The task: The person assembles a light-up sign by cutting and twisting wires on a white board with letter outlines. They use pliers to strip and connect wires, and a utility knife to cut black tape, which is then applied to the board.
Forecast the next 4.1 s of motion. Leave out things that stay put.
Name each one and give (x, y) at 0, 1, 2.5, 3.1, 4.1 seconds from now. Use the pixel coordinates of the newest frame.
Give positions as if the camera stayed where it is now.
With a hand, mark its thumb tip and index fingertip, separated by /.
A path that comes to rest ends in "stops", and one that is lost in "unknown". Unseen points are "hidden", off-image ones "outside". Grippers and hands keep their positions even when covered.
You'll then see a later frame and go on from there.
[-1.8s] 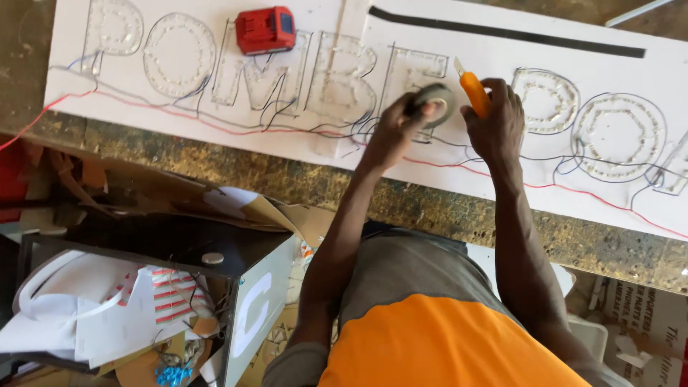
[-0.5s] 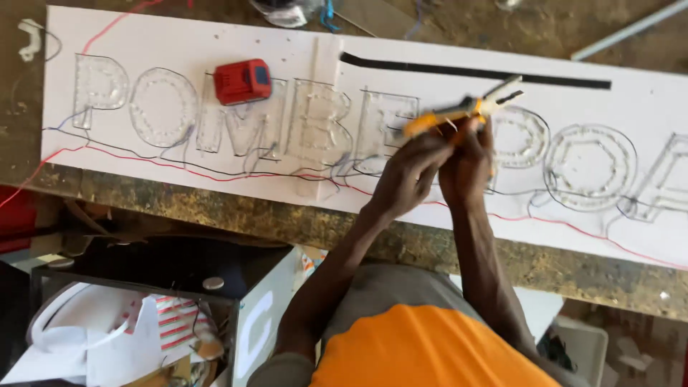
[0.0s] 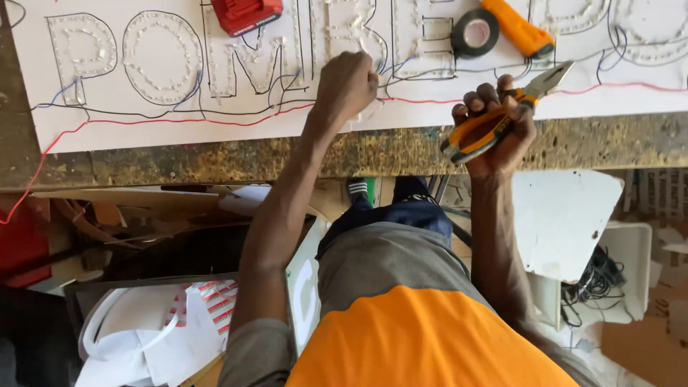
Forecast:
orange and black pliers: (505, 114) (407, 132) (411, 140) (411, 140) (348, 145)
thin black wire: (371, 81) (334, 63) (328, 83) (326, 72) (321, 75)
left hand: (369, 77)/(367, 81) (338, 51)/(350, 54) (330, 89)/(324, 90) (327, 74)/(324, 75) (320, 69)/(326, 72)
right hand: (508, 102)/(506, 82) (392, 125)/(383, 98) (410, 125)/(403, 112) (394, 142)/(410, 104) (342, 158)/(334, 126)

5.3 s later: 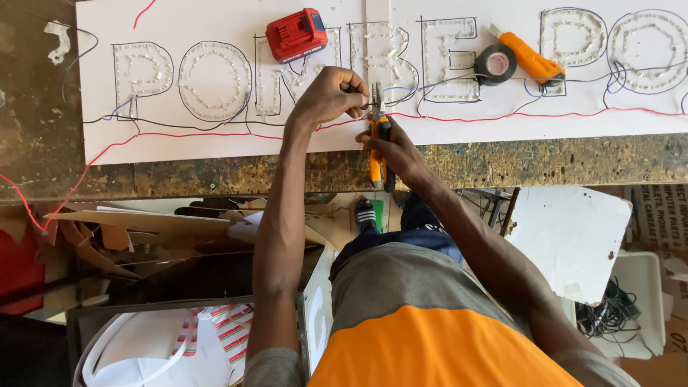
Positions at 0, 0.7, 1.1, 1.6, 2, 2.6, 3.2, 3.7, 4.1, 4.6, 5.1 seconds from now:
orange and black pliers: (380, 134) (388, 131) (387, 135) (391, 122) (400, 127) (410, 119) (463, 142) stops
thin black wire: (368, 104) (366, 103) (371, 110) (376, 103) (382, 106) (386, 92) (382, 90) (383, 94) (383, 87) (378, 88) (380, 92)
left hand: (367, 102)/(369, 101) (355, 94)/(353, 104) (348, 104)/(357, 94) (345, 92)/(358, 92) (349, 90)/(361, 90) (386, 96)/(387, 100) (381, 94)/(385, 100) (387, 105)/(391, 97) (388, 95)/(390, 89) (382, 101)/(375, 85) (388, 99)/(386, 92)
right hand: (365, 138)/(365, 123) (368, 136)/(371, 123) (373, 147)/(372, 125) (384, 144)/(380, 121) (387, 148)/(389, 122) (405, 152)/(394, 108) (398, 131)/(400, 111) (392, 94)/(388, 98) (393, 78)/(389, 80) stops

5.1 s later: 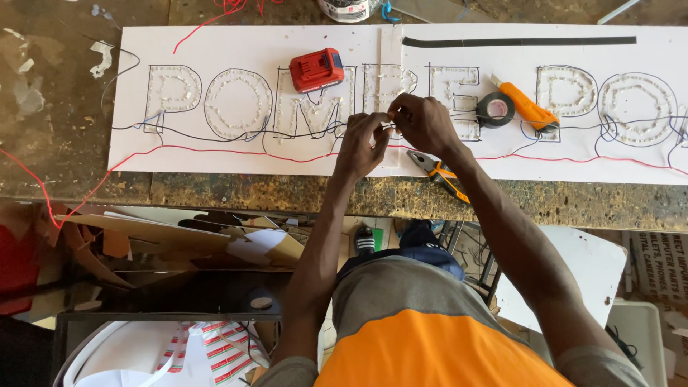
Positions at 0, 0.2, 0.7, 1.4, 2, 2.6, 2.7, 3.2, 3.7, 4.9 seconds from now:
thin black wire: (387, 124) (390, 125) (393, 126) (391, 124) (404, 121) (400, 117) (400, 117) (397, 119) (394, 124) (390, 114)
left hand: (393, 130)/(392, 124) (394, 131)/(395, 126) (395, 130)/(395, 125) (385, 129)/(393, 121) (401, 128)/(408, 123) (396, 111)/(401, 113) (397, 111)/(402, 114) (391, 121)/(403, 117) (389, 134)/(393, 127) (387, 115)/(390, 114)
right hand: (396, 115)/(393, 112) (394, 117)/(391, 110) (398, 129)/(398, 124) (399, 125)/(398, 129) (405, 121)/(397, 123) (405, 120)/(403, 122) (409, 120)/(403, 123) (398, 124)/(395, 122) (401, 121)/(393, 126) (395, 113)/(397, 119)

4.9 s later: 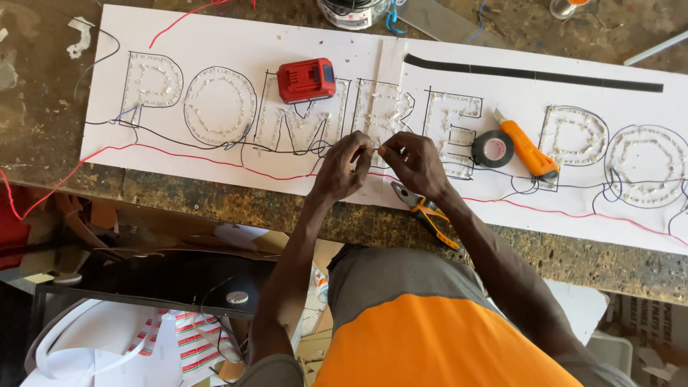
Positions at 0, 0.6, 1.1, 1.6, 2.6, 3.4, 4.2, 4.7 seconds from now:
left hand: (372, 150)/(375, 150) (372, 151)/(383, 147) (374, 142)/(377, 144) (369, 162)/(378, 160) (376, 146)/(376, 152) (374, 151)/(382, 149) (369, 160)/(377, 165) (371, 158)/(383, 158)

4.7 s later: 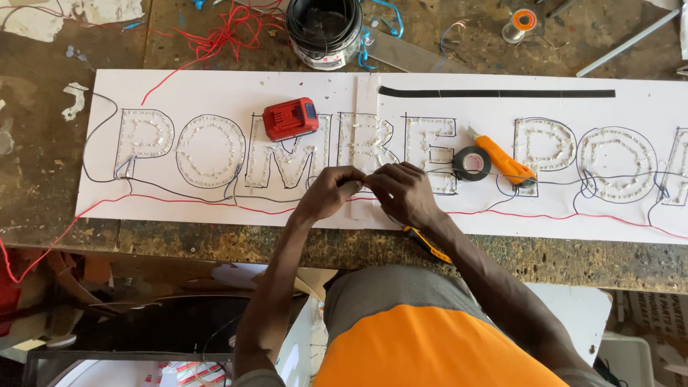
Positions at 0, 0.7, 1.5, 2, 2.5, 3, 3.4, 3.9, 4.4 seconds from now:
thin black wire: (364, 183) (368, 173) (367, 172) (367, 170) (368, 178) (366, 174) (362, 175) (370, 168) (373, 164)
left hand: (360, 184)/(371, 184) (368, 181)/(370, 177) (364, 173)/(365, 172) (359, 175)/(366, 172) (360, 184)/(365, 190) (362, 178)/(370, 182) (355, 176)/(368, 180) (369, 170)/(369, 171) (365, 170)/(372, 170)
right hand: (370, 180)/(365, 185) (369, 170)/(371, 182) (372, 180)/(367, 173) (372, 175)/(370, 173) (377, 179)/(374, 185) (372, 178)/(370, 176) (367, 176)/(367, 179) (372, 164)/(364, 172) (378, 159)/(372, 167)

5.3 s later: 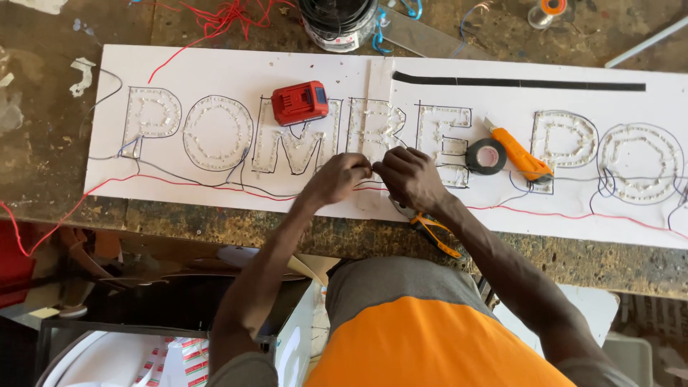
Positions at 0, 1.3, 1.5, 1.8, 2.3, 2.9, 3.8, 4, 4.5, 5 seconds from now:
thin black wire: (372, 169) (373, 170) (374, 163) (372, 168) (370, 180) (360, 186) stops
left hand: (369, 170)/(370, 176) (368, 170)/(368, 158) (366, 164)/(374, 163) (370, 167)/(371, 168) (372, 182)/(368, 192) (366, 176)/(375, 166) (470, 228)/(474, 223) (438, 224)/(441, 221) (389, 216)/(400, 213) (330, 194)/(340, 177)
right hand: (380, 166)/(383, 174) (383, 169)/(379, 173) (380, 167)/(378, 169) (382, 169)/(381, 174) (394, 190)/(384, 182) (459, 222)/(456, 204) (650, 213)/(627, 180) (653, 222)/(623, 174) (541, 212)/(506, 168) (420, 193)/(403, 168)

